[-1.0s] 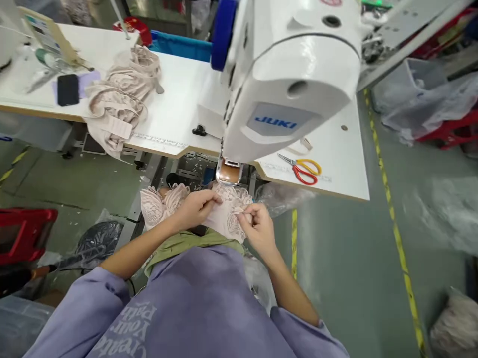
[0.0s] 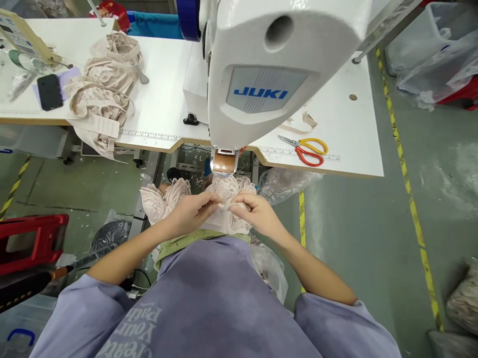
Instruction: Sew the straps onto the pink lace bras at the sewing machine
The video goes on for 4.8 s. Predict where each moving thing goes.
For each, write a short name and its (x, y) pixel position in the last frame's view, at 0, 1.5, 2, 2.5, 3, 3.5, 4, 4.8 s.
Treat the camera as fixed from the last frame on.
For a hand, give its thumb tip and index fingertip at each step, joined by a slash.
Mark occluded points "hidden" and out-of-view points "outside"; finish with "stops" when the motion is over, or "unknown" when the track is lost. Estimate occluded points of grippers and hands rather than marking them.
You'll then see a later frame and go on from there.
pale pink lace bra: (224, 219) (226, 215) (231, 223) (235, 215) (237, 215) (234, 215) (238, 210) (225, 191)
left hand: (214, 205)/(220, 204) (218, 196)/(216, 197) (221, 199)/(219, 207) (226, 203)/(227, 203) (225, 200)/(229, 203) (225, 199)/(231, 197) (227, 187)/(220, 196) (204, 174)/(218, 167)
right hand: (228, 206)/(228, 207) (221, 208)/(219, 204) (224, 210)/(220, 211) (232, 195)/(229, 200) (232, 203)/(231, 210) (230, 204)/(229, 209) (232, 187)/(229, 189) (229, 170)/(224, 163)

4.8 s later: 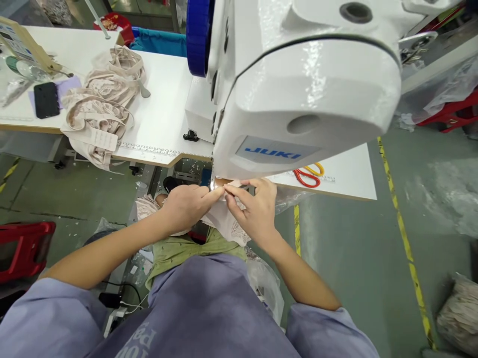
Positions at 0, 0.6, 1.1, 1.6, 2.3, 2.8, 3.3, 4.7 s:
pale pink lace bra: (226, 217) (228, 214) (240, 208) (241, 206) (243, 207) (241, 207) (233, 209) (204, 235)
left hand: (205, 197)/(220, 190) (207, 199)/(222, 191) (213, 195)/(223, 187) (213, 195)/(221, 188) (215, 197)/(221, 185) (215, 198)/(223, 182) (216, 198)/(215, 185) (191, 214)/(193, 220)
right hand: (230, 195)/(225, 187) (236, 198)/(234, 180) (239, 181)/(233, 181) (239, 181)/(232, 180) (239, 180)/(233, 180) (239, 181)/(232, 179) (238, 183)/(240, 169) (199, 228)/(199, 223)

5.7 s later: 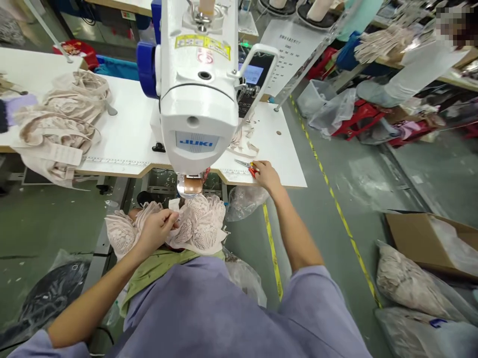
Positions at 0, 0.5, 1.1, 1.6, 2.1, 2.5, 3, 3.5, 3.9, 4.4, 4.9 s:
pale pink lace bra: (198, 229) (186, 235) (181, 232) (178, 231) (175, 231) (181, 230) (192, 227) (198, 229) (205, 210) (202, 204) (202, 203)
red and yellow scissors: (252, 168) (230, 232) (194, 233) (198, 237) (191, 234) (205, 235) (250, 169) (254, 172) stops
left hand: (177, 214)/(174, 226) (173, 214)/(176, 226) (170, 221)/(175, 227) (171, 213)/(173, 224) (169, 214)/(169, 226) (165, 210)/(169, 219) (172, 207)/(177, 208) (197, 220)/(189, 227) (192, 199)/(193, 201) (188, 192)/(190, 187) (187, 191)/(189, 188)
right hand: (258, 171)/(253, 162) (229, 238)/(231, 225) (196, 239)/(193, 227) (199, 247)/(198, 230) (193, 240)/(191, 227) (205, 240)/(205, 230) (253, 174)/(253, 170) (190, 235)/(188, 217) (204, 182)/(207, 185) (200, 173)/(201, 175) (199, 171)/(201, 175)

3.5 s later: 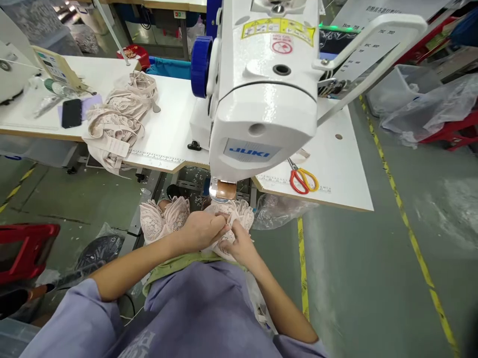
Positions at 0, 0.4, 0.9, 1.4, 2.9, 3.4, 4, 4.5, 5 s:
pale pink lace bra: (226, 234) (237, 216) (234, 208) (234, 207) (222, 212) (228, 214) (225, 215) (236, 236) (236, 262)
left hand: (227, 225)/(217, 230) (226, 203)/(225, 204) (221, 194)/(223, 188) (221, 193)/(222, 188) (212, 191)/(216, 191) (215, 191)/(219, 190) (215, 198)/(216, 196) (218, 230)/(213, 237) (223, 295)/(216, 305)
right hand: (218, 239)/(216, 218) (240, 186)/(242, 189) (236, 174)/(236, 177) (235, 172)/(236, 177) unknown

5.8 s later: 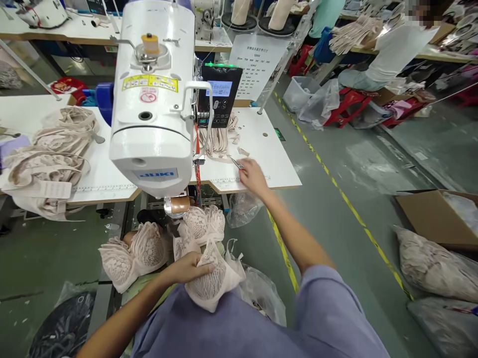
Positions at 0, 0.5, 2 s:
pale pink lace bra: (211, 278) (189, 274) (184, 269)
pale pink bra strap: hidden (280, 110) (203, 231)
left hand: (216, 267)/(208, 274) (187, 242)/(187, 253) (187, 243)/(178, 258)
right hand: (239, 175)/(235, 168) (254, 143)/(253, 146) (201, 231)/(198, 235)

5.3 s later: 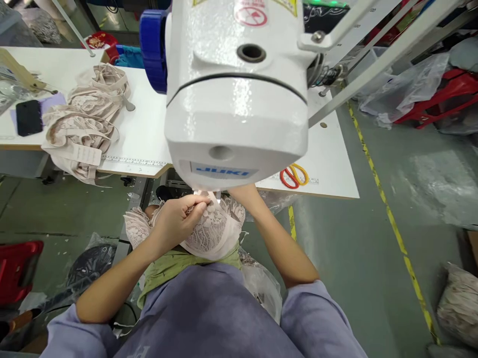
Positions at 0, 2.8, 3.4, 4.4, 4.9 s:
pale pink lace bra: (213, 227) (220, 215) (209, 215) (210, 217) (217, 250)
left hand: (205, 204)/(211, 202) (215, 216)/(219, 196) (202, 205)/(195, 189) (192, 199)/(190, 213) (198, 231)/(201, 243)

